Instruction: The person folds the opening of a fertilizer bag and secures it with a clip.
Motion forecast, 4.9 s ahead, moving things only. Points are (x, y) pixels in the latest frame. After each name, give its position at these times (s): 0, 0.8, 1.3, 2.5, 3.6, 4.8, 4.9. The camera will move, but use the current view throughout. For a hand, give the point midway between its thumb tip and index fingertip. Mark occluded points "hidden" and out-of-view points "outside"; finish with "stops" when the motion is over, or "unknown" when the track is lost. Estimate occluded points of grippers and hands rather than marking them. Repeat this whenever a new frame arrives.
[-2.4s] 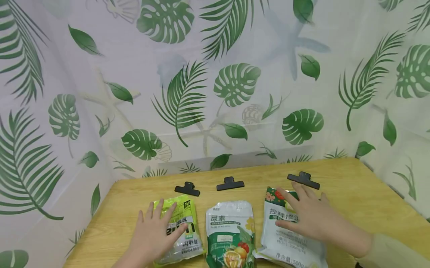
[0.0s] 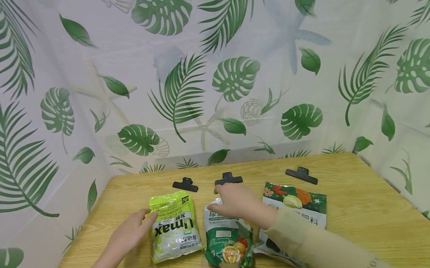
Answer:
left hand: (166, 204) (167, 214) (168, 218) (168, 218) (170, 218) (168, 214) (168, 214)
right hand: (218, 195) (209, 206) (205, 210) (202, 208) stops

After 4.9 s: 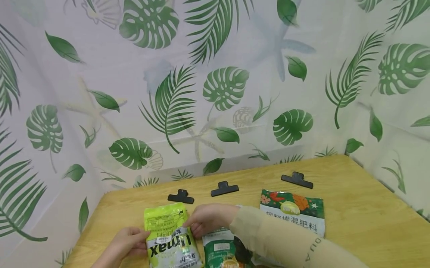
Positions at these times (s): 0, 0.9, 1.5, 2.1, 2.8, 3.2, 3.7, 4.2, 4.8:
lime green fertilizer bag: (171, 238) (171, 238) (170, 234) (169, 234) (169, 228) (167, 224) stops
left hand: (163, 228) (163, 225) (160, 222) (158, 221) (157, 218) (155, 216) (152, 217) (157, 213) (155, 211)
right hand: (195, 220) (196, 219) (196, 213) (198, 214) (199, 210) (197, 208) (196, 209) (195, 210) (191, 200)

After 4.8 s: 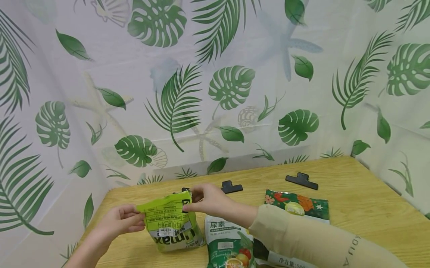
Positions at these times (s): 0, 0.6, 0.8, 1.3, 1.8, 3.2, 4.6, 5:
left hand: (159, 209) (159, 205) (159, 203) (156, 204) (155, 202) (158, 196) (160, 197) (161, 198)
right hand: (196, 199) (194, 194) (194, 195) (191, 194) stops

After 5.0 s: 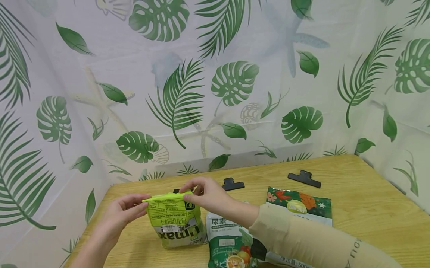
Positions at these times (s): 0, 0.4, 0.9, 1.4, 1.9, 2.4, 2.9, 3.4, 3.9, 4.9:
left hand: (163, 195) (163, 196) (167, 197) (168, 196) (169, 197) (170, 197) (170, 197) (170, 197) (170, 198) (170, 201)
right hand: (191, 189) (190, 191) (191, 193) (191, 193) (190, 194) (191, 195) (191, 194) (191, 194) (194, 183) (205, 170)

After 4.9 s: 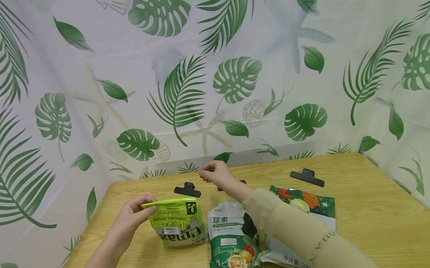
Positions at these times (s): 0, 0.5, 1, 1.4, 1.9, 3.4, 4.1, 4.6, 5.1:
right hand: (206, 169) (207, 168) (205, 169) (202, 170) (200, 176) (205, 191) (210, 189) (212, 188) (209, 192)

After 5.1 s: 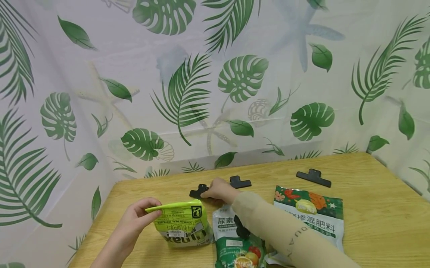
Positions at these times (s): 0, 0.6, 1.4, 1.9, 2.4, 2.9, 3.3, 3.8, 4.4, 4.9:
black bag clip: (201, 193) (204, 198) (209, 198) (209, 198) (211, 197) (211, 194) (211, 192) (209, 190) stops
right hand: (214, 192) (216, 194) (217, 186) (214, 189) (214, 187) (214, 184) (213, 182) (211, 180) (210, 180) (208, 178)

